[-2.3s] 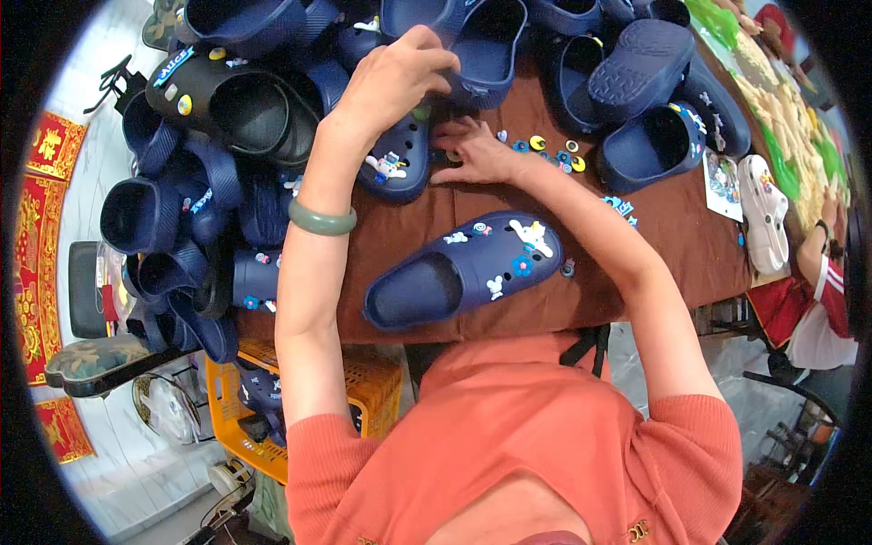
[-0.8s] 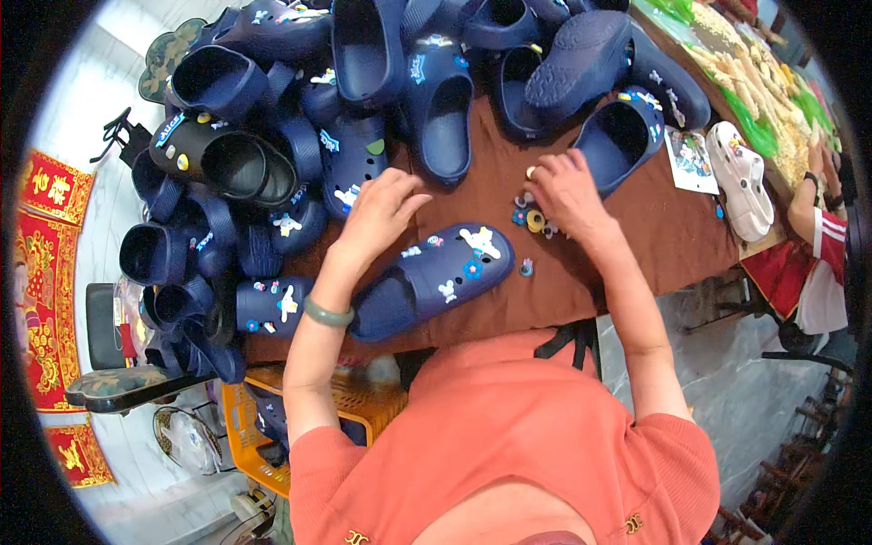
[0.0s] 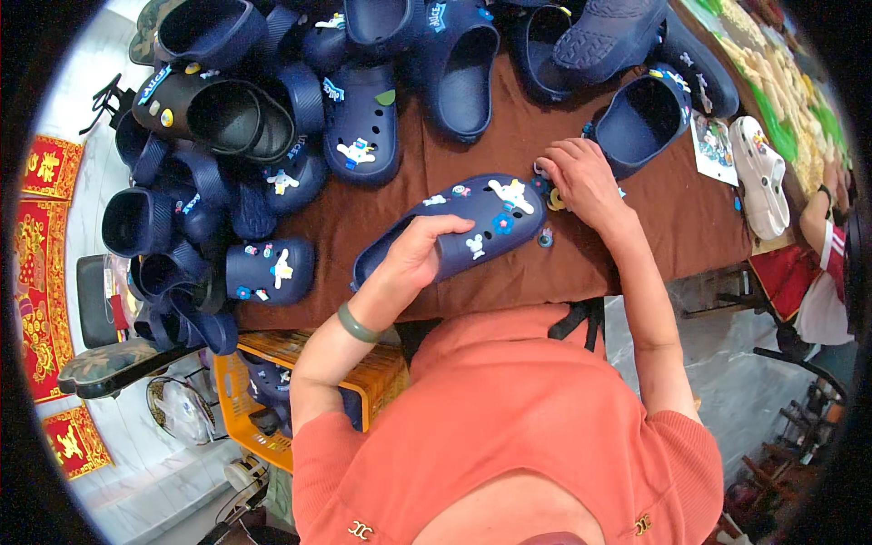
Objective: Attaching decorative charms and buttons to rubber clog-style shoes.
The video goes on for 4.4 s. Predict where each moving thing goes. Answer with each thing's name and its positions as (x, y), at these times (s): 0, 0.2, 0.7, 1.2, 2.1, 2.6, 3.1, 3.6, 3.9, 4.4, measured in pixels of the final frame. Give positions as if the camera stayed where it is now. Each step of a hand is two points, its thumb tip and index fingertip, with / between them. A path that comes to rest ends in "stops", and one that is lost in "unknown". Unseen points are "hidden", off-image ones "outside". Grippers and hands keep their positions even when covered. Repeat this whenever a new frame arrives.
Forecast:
large white cartoon puppy charm: (512, 195) (511, 190) (507, 182) (515, 160) (526, 165) (533, 167) stops
small white rabbit charm: (476, 247) (479, 243) (478, 239) (478, 240) (478, 239) (479, 239) (475, 236) (469, 223) hidden hidden
left hand: (467, 220)/(479, 202) (470, 221)/(482, 197) (467, 218)/(476, 197) (468, 219)/(477, 201) (467, 211)/(477, 198) (467, 200)/(480, 191) (456, 186)/(477, 182) (452, 183)/(465, 176) (456, 188)/(471, 178) (480, 231)/(494, 213)
right hand: (538, 173)/(542, 155) (512, 215)/(500, 171) (507, 202)/(494, 168) (521, 155)/(523, 158) (500, 226)/(491, 196) (547, 161)/(537, 152) (477, 250)/(464, 206) (471, 228)/(466, 202) (494, 190)/(484, 181) (543, 172)/(547, 149)

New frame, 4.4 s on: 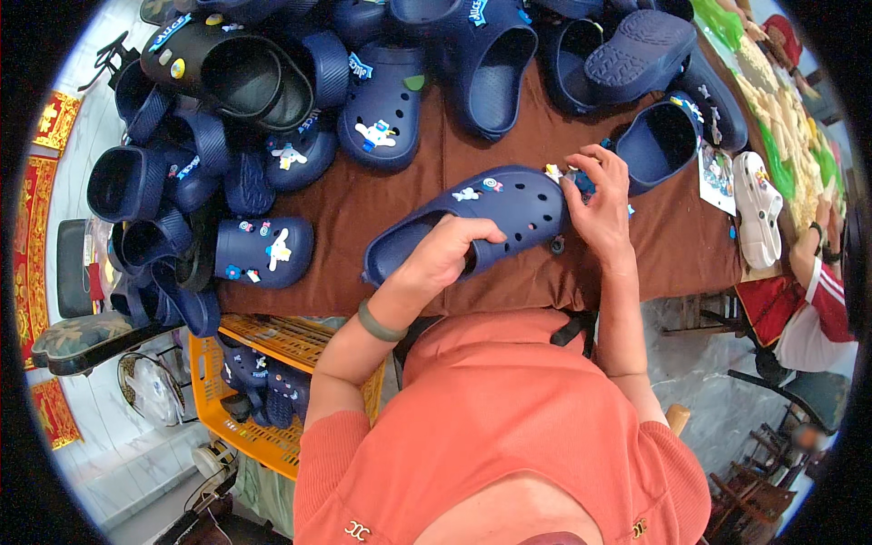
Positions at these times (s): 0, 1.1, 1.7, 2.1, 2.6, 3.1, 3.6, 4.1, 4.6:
navy clog: (467, 222) (476, 238) (475, 238) (479, 235) (455, 214) stops
large white cartoon puppy charm: (553, 173) (553, 173) (553, 173) (553, 173) (553, 173) (545, 160) (557, 155) (545, 161) (505, 175)
small white and blue character charm: (466, 195) (484, 195) hidden hidden hidden hidden hidden hidden hidden
left hand: (497, 231)/(512, 214) (509, 242)/(524, 219) (505, 240)/(519, 218) (503, 240)/(517, 218) (462, 206)/(478, 203) (460, 193)/(475, 191) (463, 193)/(480, 192) (465, 192)/(482, 193) (470, 196)/(486, 191)
right hand: (562, 180)/(569, 158) (492, 186)/(477, 164) (473, 183)/(481, 184) (481, 176)/(486, 175) (577, 181)/(583, 176) (554, 174)/(553, 155) (569, 167)/(564, 156) (558, 173)/(558, 160) (532, 195)/(524, 179)

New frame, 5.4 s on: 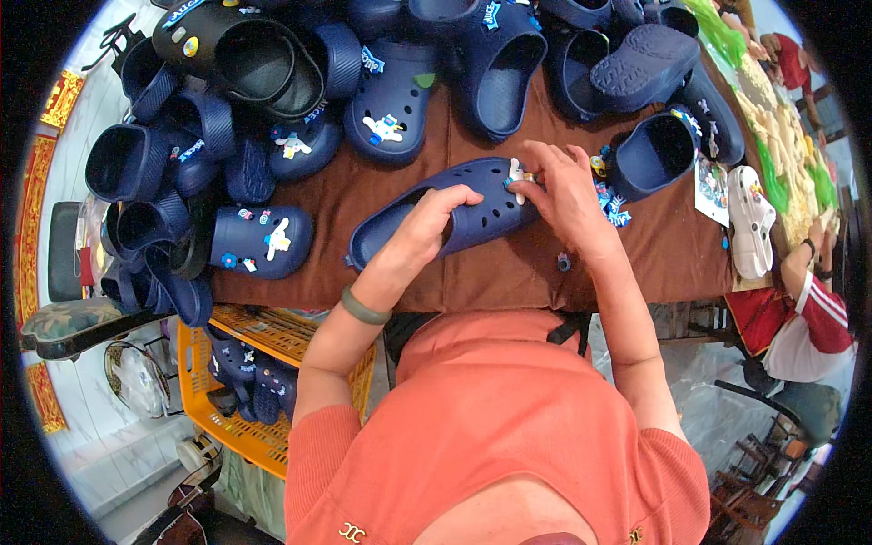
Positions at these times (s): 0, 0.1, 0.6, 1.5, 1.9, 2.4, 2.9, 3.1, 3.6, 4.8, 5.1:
large white cartoon puppy charm: (518, 178) (516, 180) (524, 188) (539, 195) (521, 176) stops
lollipop charm with pink bow: (563, 262) (563, 262) (563, 262) (563, 262) (563, 262) (549, 232) (554, 235) (551, 230) (503, 194) stops
left hand: (472, 196)/(488, 190) (472, 195)/(487, 190) (480, 204)/(493, 199) (482, 233)/(496, 215) (461, 189)/(475, 186) (467, 188)/(480, 184) (468, 188)/(481, 185) (471, 189)/(484, 185) (471, 188)/(484, 187) (460, 188)/(473, 184) (462, 188)/(477, 185)
right hand: (520, 183)/(525, 171) (518, 184)/(521, 170) (525, 195)/(521, 184) (533, 204)/(539, 166) (567, 265)/(565, 247) (550, 246)/(560, 235) (547, 242)/(554, 223) (542, 240)/(547, 220) (509, 206)/(512, 193) (556, 220)/(556, 217) (601, 211)/(602, 203)

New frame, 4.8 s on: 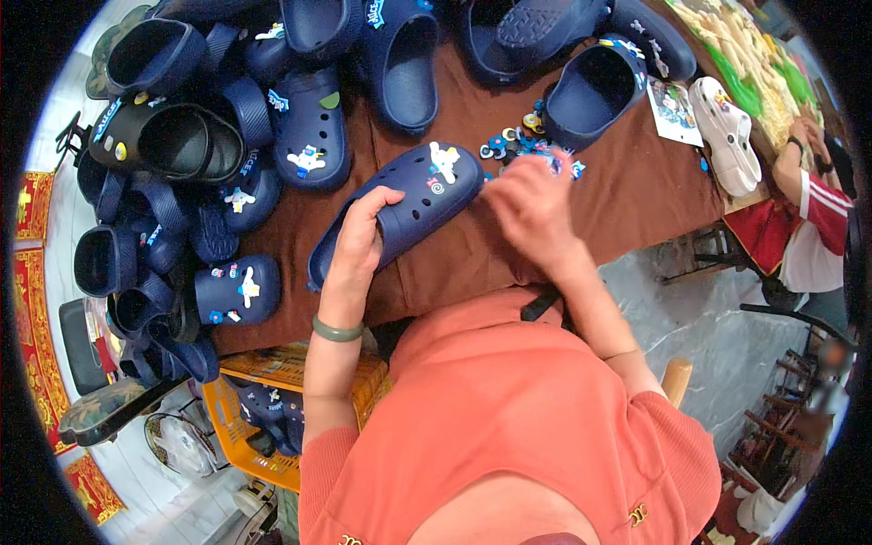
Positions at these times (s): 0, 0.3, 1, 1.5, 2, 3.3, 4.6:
large white cartoon puppy charm: (444, 161) (445, 161) (446, 160) (457, 153) (463, 148) (456, 149) (456, 149)
lollipop charm with pink bow: (436, 185) (435, 185) (438, 185) (449, 177) stops
large yellow button: hidden (516, 178) (515, 160) (520, 170) (445, 187) (440, 203) (432, 199)
left hand: (394, 192)/(408, 183) (395, 191)/(411, 184) (399, 188)/(416, 184) (406, 174)/(426, 171) (413, 165)/(434, 165) (431, 187)/(442, 180) (409, 168)/(427, 169)
right hand: (499, 194)/(496, 191) (548, 169)/(546, 162) (534, 186)/(521, 171) (524, 174)/(525, 165) (459, 198)/(454, 185) (472, 212)/(444, 197) (538, 179)/(540, 167)

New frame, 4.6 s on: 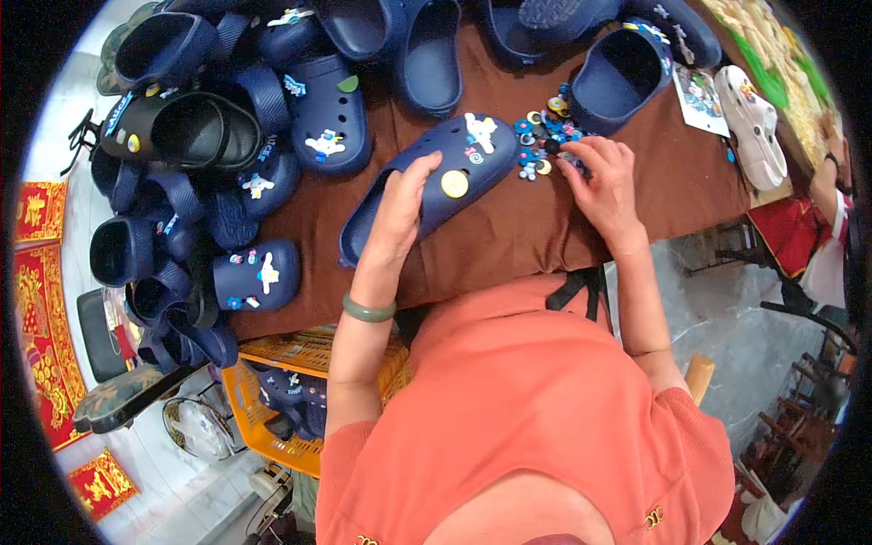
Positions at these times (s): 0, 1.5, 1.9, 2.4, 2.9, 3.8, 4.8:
navy clog: (431, 183) (422, 185) (433, 182) (435, 205) (438, 219) (434, 221) (436, 229)
large white cartoon puppy charm: (480, 132) (482, 127) (486, 134) (499, 182) (514, 212) (510, 224) (510, 241)
lollipop charm with pink bow: (474, 155) hidden (478, 160) (478, 207) (489, 234) (489, 234) (490, 249)
large yellow button: (455, 183) (455, 179) (460, 186) (446, 226) (453, 244) (454, 247) (452, 258)
small cream button: hidden hidden hidden hidden (550, 179) (468, 182) (473, 194)
left hand: (431, 152)/(450, 152) (445, 177)/(458, 164) (457, 164)/(464, 147) (428, 193)/(444, 185) (442, 211)/(459, 204) (444, 212)/(453, 217) (453, 227)/(469, 213)
right hand: (564, 164)/(566, 152) (469, 179)/(474, 175) (579, 136)/(576, 134) (555, 179)/(549, 163) (555, 183)/(552, 168) (483, 185)/(477, 178) (505, 218)/(485, 205)

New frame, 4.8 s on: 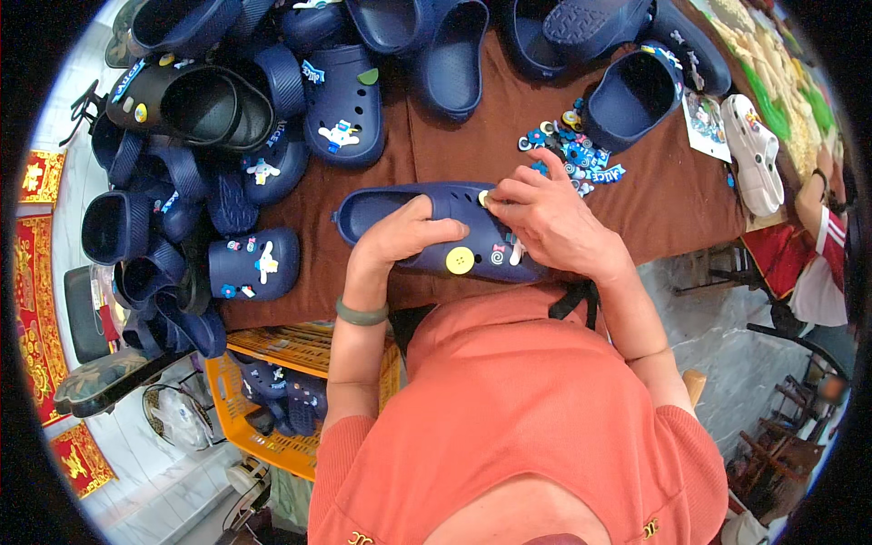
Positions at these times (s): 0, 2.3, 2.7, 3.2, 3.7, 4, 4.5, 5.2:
navy clog: (446, 230) (463, 194) (455, 197) (443, 200) (445, 201) (445, 199) (463, 197) (490, 196)
large white cartoon puppy charm: (518, 248) (541, 191) (542, 194) hidden hidden hidden (535, 194) (540, 180)
lollipop charm with pink bow: (497, 255) (517, 216) (520, 219) hidden hidden hidden (511, 217) (512, 207)
large yellow button: (459, 260) (483, 233) (486, 238) (490, 239) (491, 243) (488, 234) (478, 235) (474, 226)
small cream button: (485, 199) (488, 158) (492, 161) (492, 159) (491, 157) (491, 156) (484, 161) (491, 154)
small white cartoon charm: hidden (602, 169) (572, 171) (457, 178) (457, 185) (460, 172) (452, 174) (456, 162)
left hand: (464, 230)/(478, 217) (472, 211)/(484, 177) (479, 222)/(492, 180) (482, 226)/(489, 179) (480, 227)/(488, 186) (482, 215)/(492, 175) (475, 207)/(478, 169) (469, 252)/(475, 228)
right hand: (515, 225)/(496, 210) (603, 177)/(595, 167) (574, 181)/(570, 164) (481, 182)/(473, 171) (489, 208)/(469, 182) (506, 184)/(483, 169) (562, 172)/(556, 160) (574, 166)/(570, 152)

